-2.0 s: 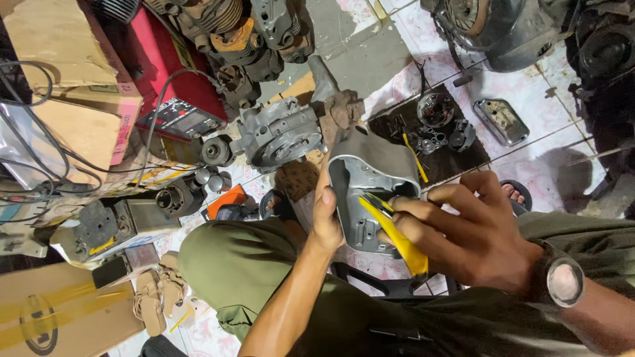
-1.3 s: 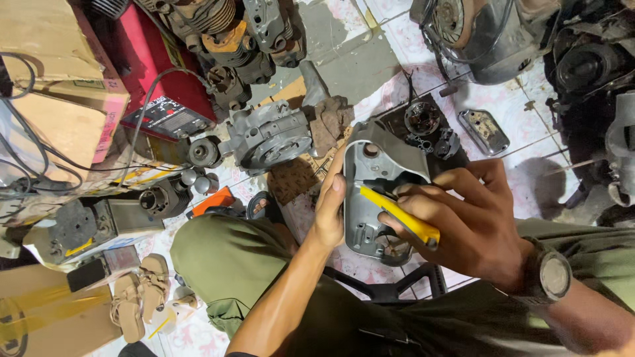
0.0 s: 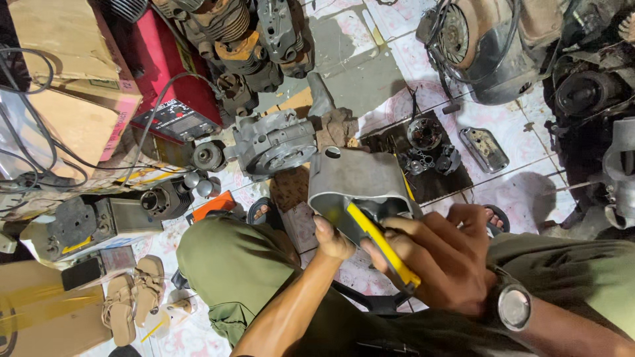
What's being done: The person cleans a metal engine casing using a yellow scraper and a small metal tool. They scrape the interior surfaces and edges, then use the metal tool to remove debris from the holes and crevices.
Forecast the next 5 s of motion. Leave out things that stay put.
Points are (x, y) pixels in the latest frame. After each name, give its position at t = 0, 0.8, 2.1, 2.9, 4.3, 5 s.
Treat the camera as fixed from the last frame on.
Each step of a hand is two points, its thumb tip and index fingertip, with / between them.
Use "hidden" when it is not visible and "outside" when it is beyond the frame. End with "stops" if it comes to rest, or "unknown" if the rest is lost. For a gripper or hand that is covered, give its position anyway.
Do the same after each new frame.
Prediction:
yellow utility knife scraper: (383, 247) (376, 253) (410, 276) (434, 244) (428, 221) (415, 177)
left hand: (318, 223)/(354, 201) (324, 215)/(352, 179) (321, 238)/(314, 174) (314, 192)/(350, 164) (321, 185)/(360, 169) (334, 189)/(369, 183)
right hand: (366, 251)/(394, 253) (366, 260)/(386, 255) (388, 263)/(413, 270) (407, 246)/(427, 238) (411, 231)/(428, 206) (400, 211)/(384, 198)

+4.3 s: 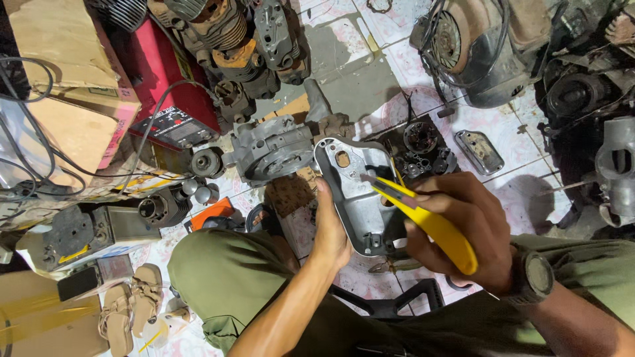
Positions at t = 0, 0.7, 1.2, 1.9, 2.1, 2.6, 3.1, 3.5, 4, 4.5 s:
gray metal engine casing: (361, 198) (366, 203) (370, 207) (373, 210) (373, 212) (373, 219) (380, 229) stops
yellow utility knife scraper: (427, 220) (413, 178) (417, 174) (433, 194) (443, 216) (406, 217) (399, 210) stops
left hand: (320, 188)/(358, 172) (333, 192)/(367, 186) (344, 196)/(357, 189) (336, 192)/(366, 183) (332, 192)/(365, 182) (332, 196)/(375, 189) (340, 204)/(368, 191) (343, 204)/(370, 193) (344, 205)/(367, 192) (344, 205)/(350, 178)
right hand: (410, 230)/(426, 205) (399, 213)/(383, 200) (392, 212)/(375, 189) (395, 215)/(409, 198) (430, 244)/(444, 211) (397, 228)/(406, 208) (392, 221)/(399, 204) (390, 218)/(396, 202) stops

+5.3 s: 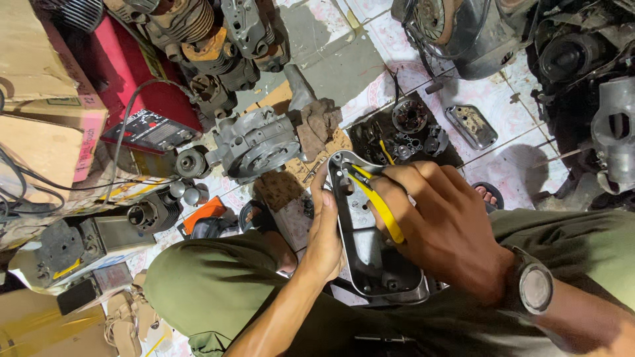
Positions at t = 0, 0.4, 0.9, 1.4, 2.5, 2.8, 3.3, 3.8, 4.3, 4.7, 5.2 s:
gray metal engine casing: (371, 228) (377, 229) (378, 230) (379, 235) (384, 236) (383, 236) (381, 236) (382, 235) (374, 231) (357, 246) (353, 250)
yellow utility knife scraper: (378, 203) (386, 188) (388, 185) (390, 190) (395, 192) (394, 192) (395, 192) (394, 192) (413, 187) (479, 153) (465, 155)
left hand: (327, 201)/(332, 170) (325, 199)/(360, 184) (331, 197)/(379, 202) (329, 204)/(370, 193) (333, 205)/(382, 205) (333, 204)/(385, 212) (333, 204)/(373, 197) (332, 202)/(385, 208) (322, 197)/(389, 212) (309, 194)/(373, 191) (303, 170)/(368, 168)
right hand: (378, 213)/(374, 185) (383, 203)/(371, 173) (387, 193)/(368, 176) (385, 196)/(367, 183) (389, 199)/(376, 185) (390, 200)/(374, 186) (387, 203)/(376, 185) (386, 202)/(373, 184) (395, 206)/(395, 178) (461, 153)/(477, 133) (450, 156)/(470, 134)

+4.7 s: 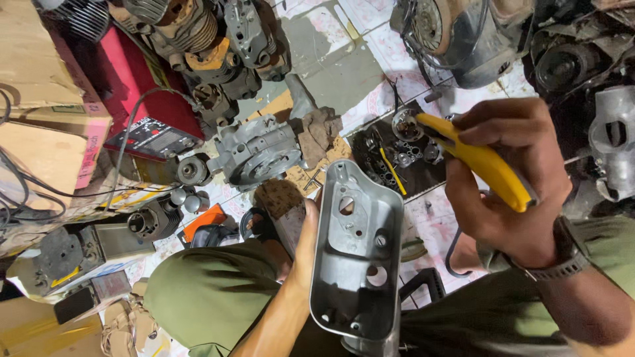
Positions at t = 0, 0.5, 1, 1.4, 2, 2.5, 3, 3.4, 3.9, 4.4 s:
gray metal engine casing: (357, 254) (354, 258) (350, 249) (352, 239) (355, 219) (345, 216) (348, 200) (345, 211) stops
yellow utility knife scraper: (476, 161) (462, 161) (481, 175) (468, 218) (456, 228) (464, 216) (472, 127) (443, 166) (434, 177) (427, 167)
left hand: (310, 202)/(373, 199) (304, 178)/(367, 176) (303, 200)/(372, 199) (305, 202)/(372, 200) (309, 195)/(365, 186) (297, 205)/(352, 185) (309, 187)/(341, 177) (311, 181)/(342, 182) (317, 177)/(345, 173) (318, 180)/(346, 179)
right hand: (458, 161)/(474, 141) (448, 163)/(466, 142) (454, 188)/(491, 156) (443, 231)/(475, 198) (438, 246)/(461, 210) (450, 216)/(467, 197) (454, 136)/(474, 124) (443, 164)/(447, 170) (432, 177)/(448, 177) (428, 174)/(445, 172)

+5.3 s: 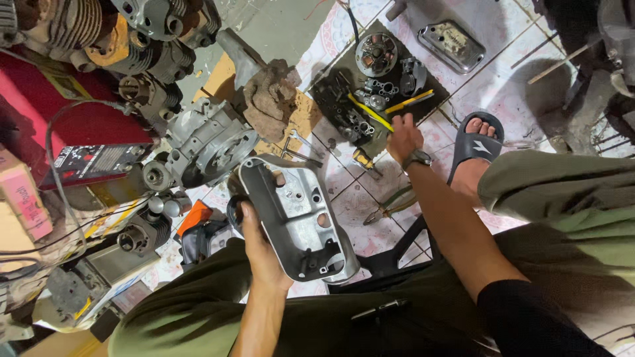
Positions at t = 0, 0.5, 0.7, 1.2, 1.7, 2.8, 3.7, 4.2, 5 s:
gray metal engine casing: (296, 218) (298, 224) (293, 229) (220, 208) (213, 187) (202, 207) (227, 199) (243, 200) (322, 204)
small metal tool: hidden (384, 138) (387, 131) (327, 133) (315, 235) (316, 216) (327, 225) hidden hidden
left hand: (251, 201)/(289, 180) (254, 215)/(287, 191) (248, 216)/(295, 193) (170, 215)/(209, 187) (167, 207)/(212, 169) (144, 240)/(180, 177) (168, 257)/(198, 176) (184, 241)/(224, 170) (289, 216)/(307, 180)
right hand: (391, 139)/(395, 130) (382, 144)/(383, 137) (383, 135)/(388, 130) (332, 127)/(336, 120) (306, 243)/(307, 228) (313, 225)/(313, 217) (312, 233)/(304, 229) (349, 224)/(341, 218) (308, 222)/(303, 203)

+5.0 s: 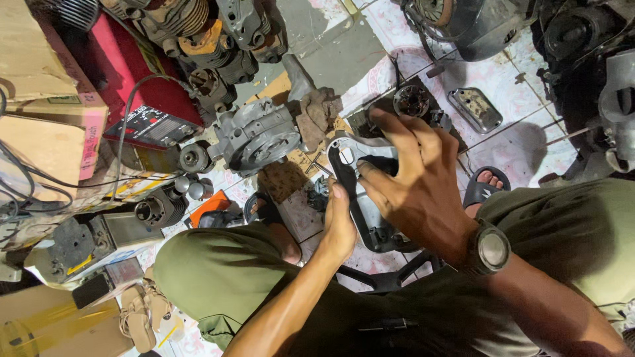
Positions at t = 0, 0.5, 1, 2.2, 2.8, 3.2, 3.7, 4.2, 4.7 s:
gray metal engine casing: (362, 193) (365, 191) (355, 186) (325, 163) (314, 172) (312, 166) (318, 165) (311, 170) (319, 163)
small metal tool: hidden (390, 196) (409, 142) hidden hidden hidden hidden hidden hidden
left hand: (336, 194)/(351, 174) (329, 189)/(343, 184) (307, 180)/(341, 154) (290, 174)/(318, 145) (344, 203)/(323, 173) (356, 189)/(332, 178) (330, 183)/(328, 177) (324, 168)/(321, 160) (327, 166)/(331, 177)
right hand: (361, 192)/(364, 172) (367, 185)/(367, 176) (411, 164)/(421, 155) (400, 133)/(387, 120) (373, 195)/(357, 153) (363, 209)/(356, 162) (367, 207)/(363, 163) (347, 220)/(351, 174) (354, 213)/(361, 171)

